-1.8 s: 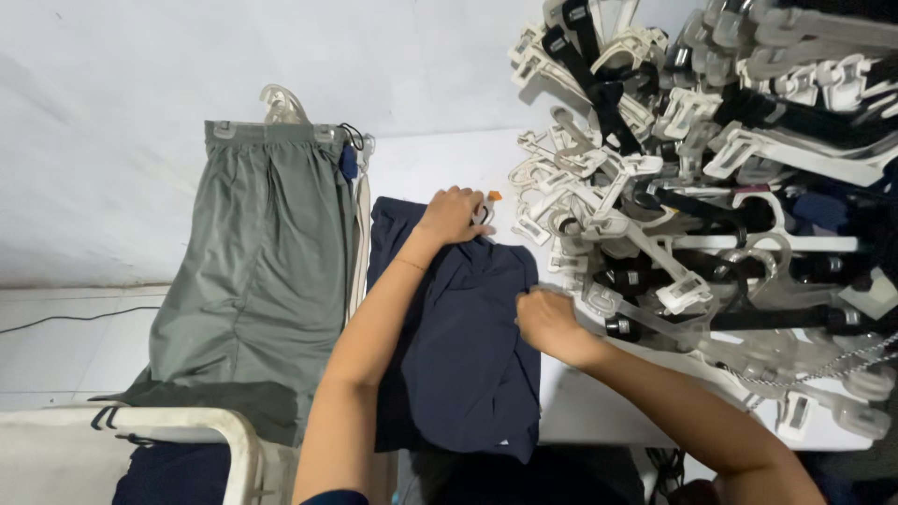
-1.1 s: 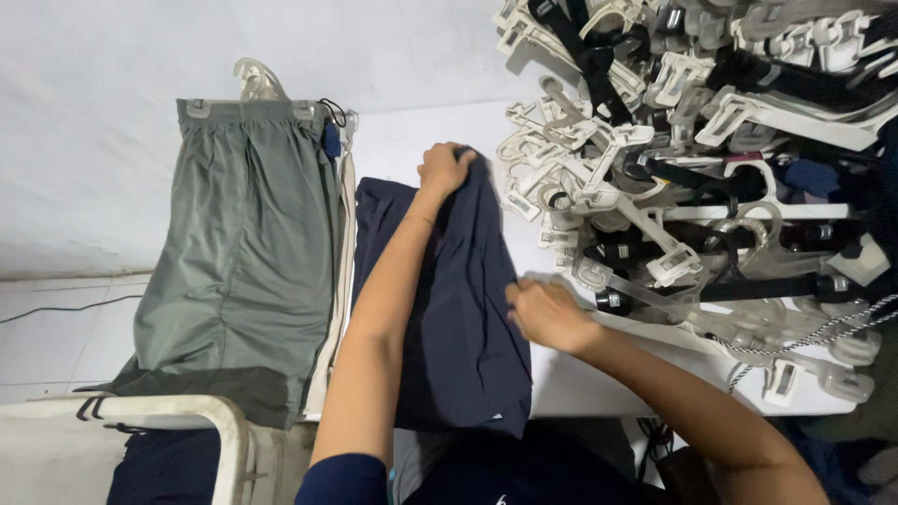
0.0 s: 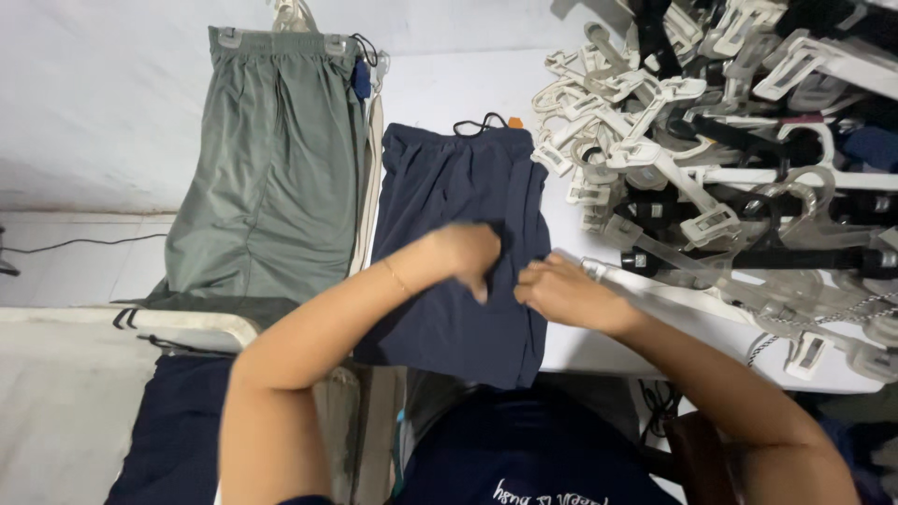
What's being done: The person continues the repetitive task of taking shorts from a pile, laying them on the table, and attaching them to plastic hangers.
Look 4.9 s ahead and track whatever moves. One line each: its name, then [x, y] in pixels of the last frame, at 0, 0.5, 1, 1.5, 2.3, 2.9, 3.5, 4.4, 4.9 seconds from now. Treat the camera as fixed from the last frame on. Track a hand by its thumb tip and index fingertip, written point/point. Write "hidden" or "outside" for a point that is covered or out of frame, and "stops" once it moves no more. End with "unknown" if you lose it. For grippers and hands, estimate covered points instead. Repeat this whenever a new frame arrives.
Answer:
navy shorts: [452, 260] [459, 253] [467, 258] [473, 257] [470, 257] [471, 254] [477, 292] [476, 291] [487, 288]
left hand: [484, 299]/[474, 268] [394, 382]/[429, 317] [406, 337]/[418, 314] [385, 180]/[371, 174] [370, 135]/[367, 123] [393, 146]/[384, 114] [389, 279]/[389, 269] [405, 278]/[402, 258] [481, 276]/[480, 263]
right hand: [529, 301]/[524, 302] [526, 376]/[500, 350] [558, 291]/[542, 294] [556, 233]/[559, 217] [494, 164]/[490, 140] [546, 130]/[541, 111] [567, 265]/[559, 253] [531, 285]/[530, 258] [534, 235]/[530, 214]

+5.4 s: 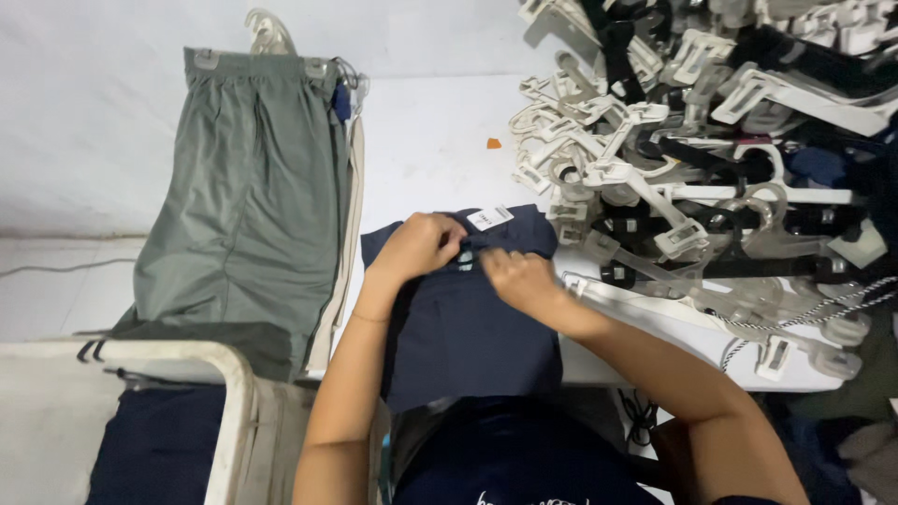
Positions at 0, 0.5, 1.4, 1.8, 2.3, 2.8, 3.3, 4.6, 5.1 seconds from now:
clear plastic clip hanger: [718, 285] [718, 285] [721, 279] [761, 268] [772, 286] [779, 295] [816, 297] [475, 257] [462, 256]
left hand: [457, 238]/[461, 236] [469, 288]/[476, 280] [668, 238]/[702, 217] [700, 299]/[712, 260] [691, 302]/[718, 261] [758, 276]/[759, 251] [745, 247]/[735, 245] [414, 280]/[409, 249] [414, 273]/[402, 245]
right hand: [495, 262]/[492, 263] [572, 257]/[573, 268] [739, 295]/[739, 281] [761, 287]/[756, 267] [797, 309]/[792, 287] [795, 310]/[782, 300] [867, 316]/[850, 308] [415, 266]/[431, 260] [414, 279]/[416, 244]

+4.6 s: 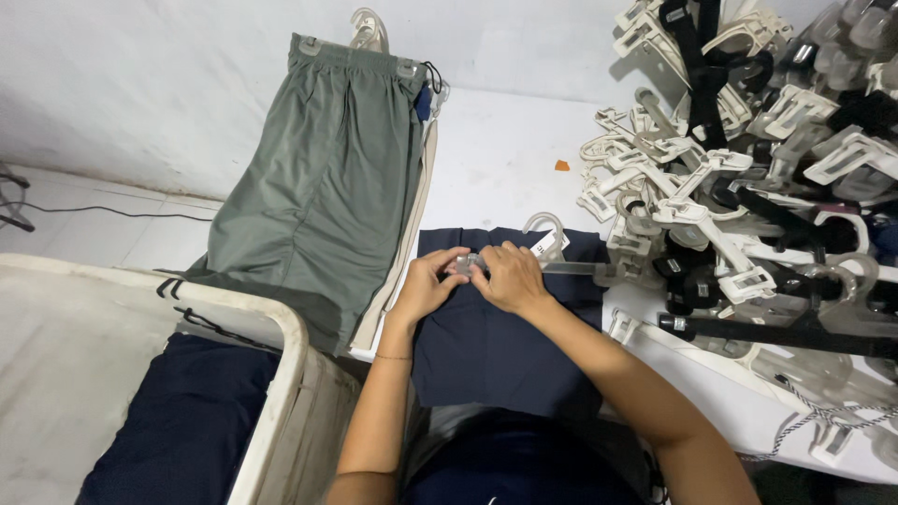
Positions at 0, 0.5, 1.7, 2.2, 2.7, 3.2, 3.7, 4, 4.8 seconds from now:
clear plastic clip hanger: [540, 267] [532, 262] [530, 261] [528, 261] [531, 254] [526, 238] [515, 249] [512, 250] [510, 257]
left hand: [467, 281]/[469, 250] [470, 273]/[463, 245] [465, 283]/[455, 253] [465, 281]/[454, 255] [417, 320]/[428, 287] [429, 244]/[421, 237] [419, 240]/[418, 238] [420, 240]/[419, 237] [435, 254]/[428, 243]
right hand: [471, 267]/[486, 264] [470, 279]/[477, 246] [462, 266]/[469, 257] [466, 281]/[470, 249] [469, 274]/[469, 252] [458, 250]/[466, 228] [443, 258]/[451, 236] [447, 253]/[452, 237] [444, 259]/[452, 243]

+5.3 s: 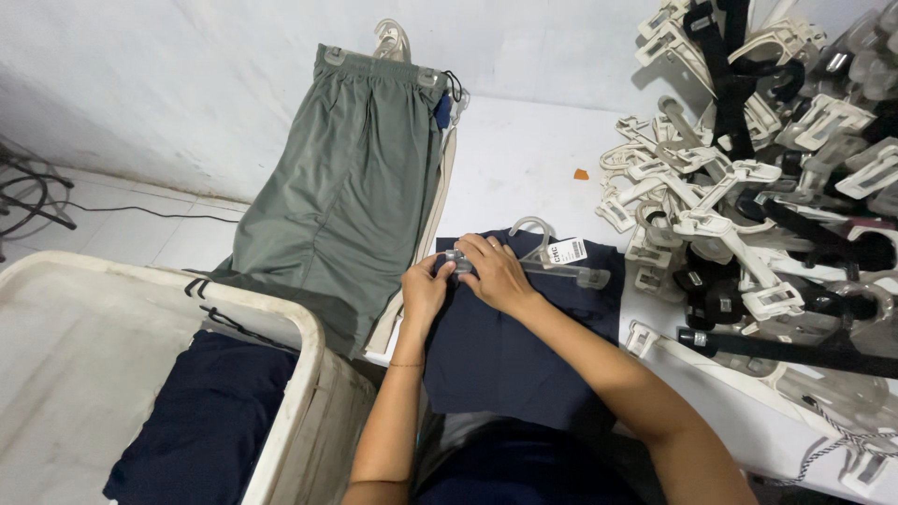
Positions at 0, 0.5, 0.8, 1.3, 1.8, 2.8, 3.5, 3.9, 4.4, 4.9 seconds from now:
navy shorts: [516, 334] [514, 334] [521, 331] [534, 326] stops
clear plastic clip hanger: [530, 268] [528, 260] [516, 245] [509, 249] [509, 251] [514, 253] [512, 250] [516, 252] [518, 257] [519, 262]
left hand: [451, 263]/[446, 254] [450, 258]/[447, 254] [444, 250]/[416, 225] [570, 254]/[571, 238] [576, 255]/[578, 232] [573, 275]/[563, 255] [574, 266]/[586, 230] [577, 252]/[582, 232] [585, 254]/[589, 239] [584, 268]/[595, 249]
right hand: [460, 279]/[457, 246] [458, 277]/[455, 249] [571, 261]/[578, 228] [587, 253]/[588, 234] [584, 240]/[589, 231] [592, 254]/[596, 243] [581, 301]/[578, 289] [584, 282]/[589, 270] [596, 261]/[608, 264] [601, 262]/[608, 257]

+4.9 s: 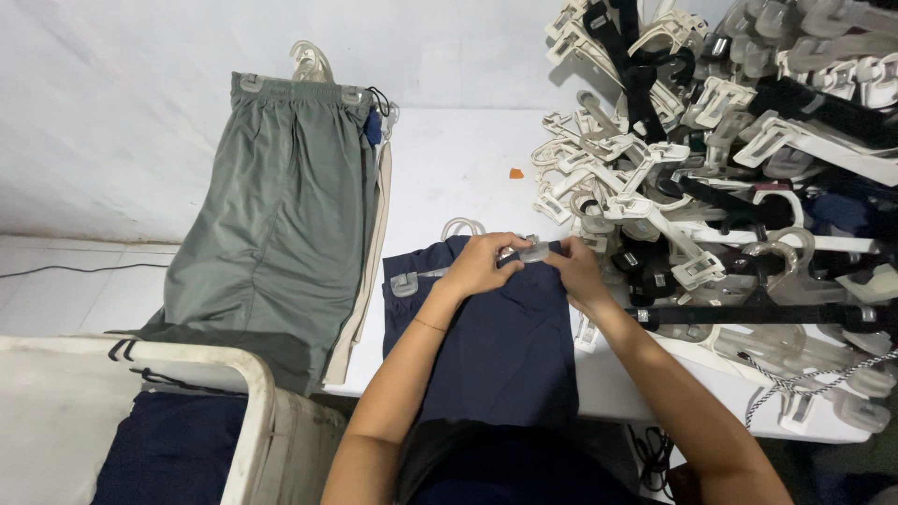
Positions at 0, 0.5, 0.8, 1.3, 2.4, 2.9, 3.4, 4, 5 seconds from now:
navy shorts: [488, 331] [488, 330] [489, 330] [489, 335] [404, 219] [238, 208] [285, 200] [285, 211] [285, 222]
clear plastic clip hanger: [460, 269] [463, 269] [463, 268] [466, 268] [383, 38] [274, 62] [294, 80] [261, 134] [269, 147]
stack of green, blue and beige shorts on hangers: [275, 224] [275, 224] [275, 224] [275, 224] [275, 224] [275, 224] [275, 224] [299, 241] [301, 251]
left hand: [523, 266]/[530, 246] [510, 256]/[523, 239] [529, 270]/[522, 254] [527, 275]/[524, 259] [401, 346]/[384, 336] [123, 281]/[95, 289] [178, 227]/[161, 226] [288, 115]/[261, 115] [276, 119]/[277, 118]
right hand: [541, 257]/[547, 251] [542, 261]/[557, 245] [540, 270]/[529, 237] [529, 284]/[531, 257] [468, 57]/[472, 47] [337, 83]/[345, 82] [340, 96]/[349, 92] [342, 84]/[352, 84] [346, 131]/[354, 117]

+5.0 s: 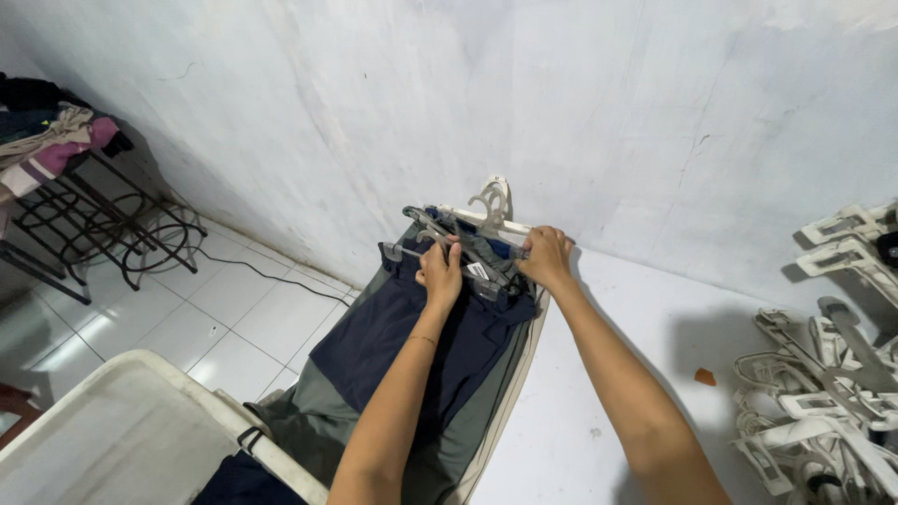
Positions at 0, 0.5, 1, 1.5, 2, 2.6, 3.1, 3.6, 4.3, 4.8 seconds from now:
navy shorts: [428, 344] [426, 345] [419, 341] [418, 336] [443, 304] [640, 425] outside outside outside outside
clear plastic clip hanger: [439, 267] [438, 263] [441, 261] [457, 257] [481, 189] [856, 415] [892, 471] outside [448, 420] [439, 438]
stack of green, blue and beige shorts on hangers: [435, 400] [422, 389] [396, 379] [377, 388] [242, 481] [555, 454] outside outside outside outside
left hand: [455, 244]/[456, 241] [455, 246]/[456, 242] [458, 244]/[460, 241] [463, 249]/[455, 249] [455, 347]/[415, 309] [449, 454]/[486, 397] outside/[609, 480] outside outside outside
right hand: [515, 263]/[528, 251] [506, 256]/[525, 231] [478, 243]/[496, 212] [453, 235]/[460, 232] [489, 152]/[492, 155] outside unknown

